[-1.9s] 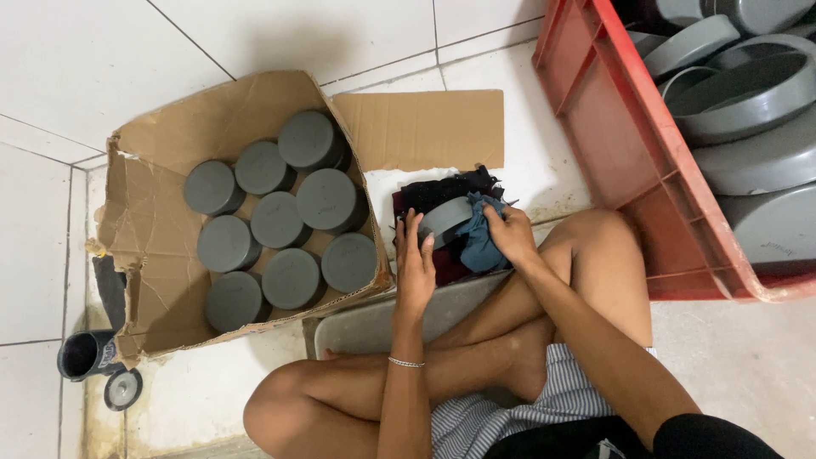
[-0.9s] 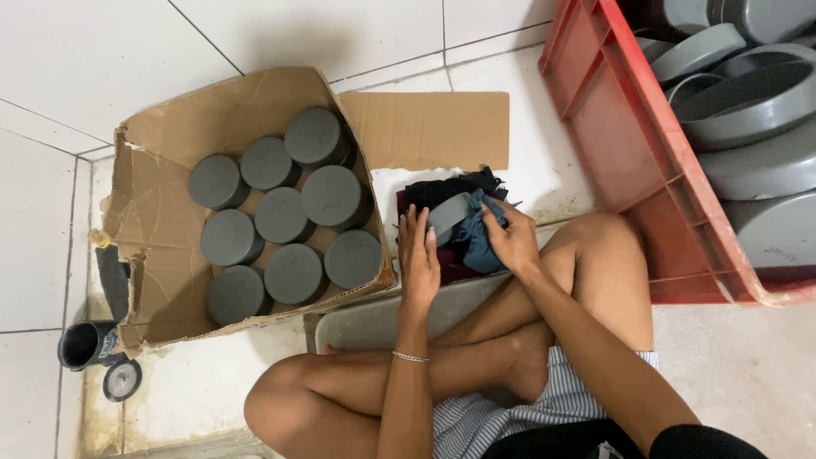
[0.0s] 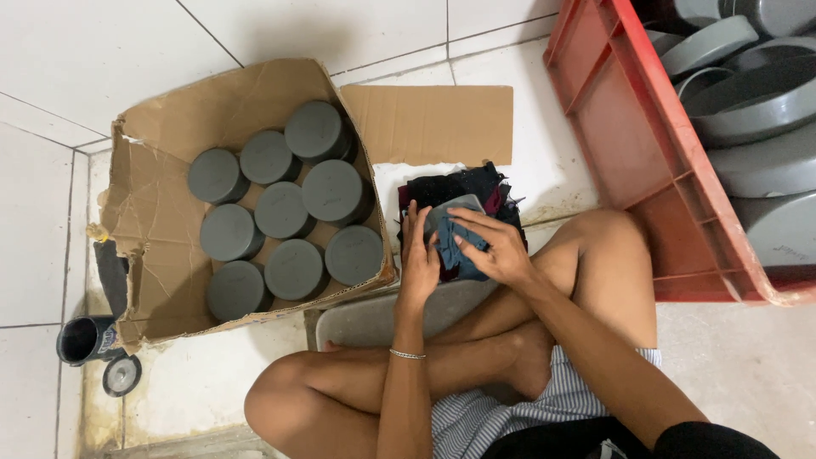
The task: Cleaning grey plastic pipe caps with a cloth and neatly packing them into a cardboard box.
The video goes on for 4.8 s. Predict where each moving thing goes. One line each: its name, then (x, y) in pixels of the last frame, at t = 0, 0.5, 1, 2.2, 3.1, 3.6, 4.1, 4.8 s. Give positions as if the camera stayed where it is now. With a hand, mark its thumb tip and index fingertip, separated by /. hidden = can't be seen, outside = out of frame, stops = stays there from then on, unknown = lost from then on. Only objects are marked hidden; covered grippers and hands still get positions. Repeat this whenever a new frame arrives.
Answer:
blue cleaning cloth: (462, 244) (481, 235) (476, 234) (438, 230) (462, 248) (443, 246) (437, 227) (433, 239)
left hand: (431, 233)/(427, 202) (428, 228)/(417, 215) (436, 226)/(408, 221) (460, 260)/(416, 222) (451, 265)/(415, 223) (444, 259)/(414, 222) (461, 262)/(414, 221) (446, 261)/(412, 225)
right hand: (453, 236)/(448, 221) (489, 204)/(486, 222) (478, 210)/(470, 199) (430, 235)/(427, 221) (454, 257)/(463, 243) (430, 258)/(438, 244) (432, 229)/(432, 212) (422, 248)/(426, 235)

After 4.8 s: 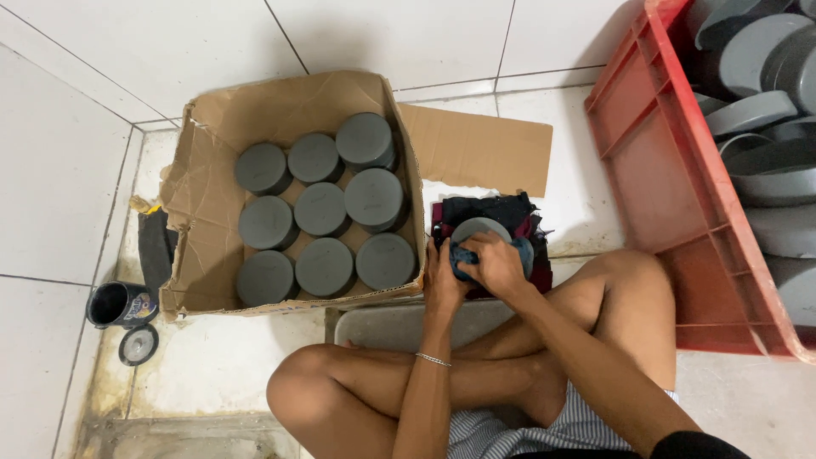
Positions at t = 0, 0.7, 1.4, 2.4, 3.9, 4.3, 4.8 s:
grey plastic pipe cap: (481, 244) (481, 245) (481, 245) (479, 246) (288, 176) (238, 149) (238, 148)
blue cleaning cloth: (467, 256) (481, 267) (484, 269) (506, 250) (507, 271) stops
left hand: (475, 279)/(447, 240) (468, 279)/(447, 239) (474, 282)/(448, 238) (493, 280)/(455, 229) (304, 210)/(251, 166) (251, 170)/(207, 144) (248, 165)/(211, 143)
right hand: (455, 263)/(460, 251) (466, 276)/(474, 264) (477, 275)/(487, 262) (506, 226)/(515, 221) (312, 191)/(279, 132) (263, 158)/(238, 125) (257, 157)/(239, 134)

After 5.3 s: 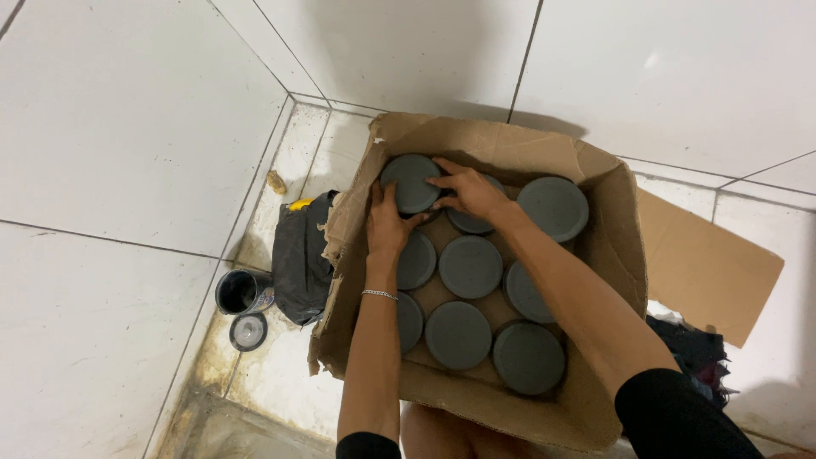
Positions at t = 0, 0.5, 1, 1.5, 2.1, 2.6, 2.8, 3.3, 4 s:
left hand: (427, 216)/(395, 180) (441, 230)/(421, 203) (521, 304)/(519, 308) (747, 419)/(731, 409) outside outside outside outside outside
right hand: (435, 205)/(424, 179) (459, 230)/(448, 197) (548, 340)/(558, 323) (774, 444)/(768, 426) outside outside outside outside outside

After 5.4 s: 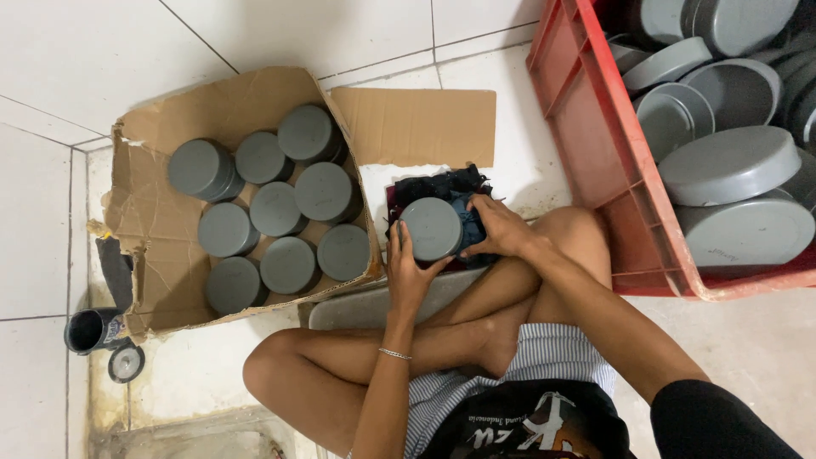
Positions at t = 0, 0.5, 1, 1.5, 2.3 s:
blue cleaning cloth: (472, 224) (491, 210) (443, 215) (465, 232) (463, 227)
right hand: (464, 257)/(467, 211) (491, 187)/(486, 176) (435, 224)/(441, 192) (460, 245)/(462, 223) (459, 240)/(462, 219)

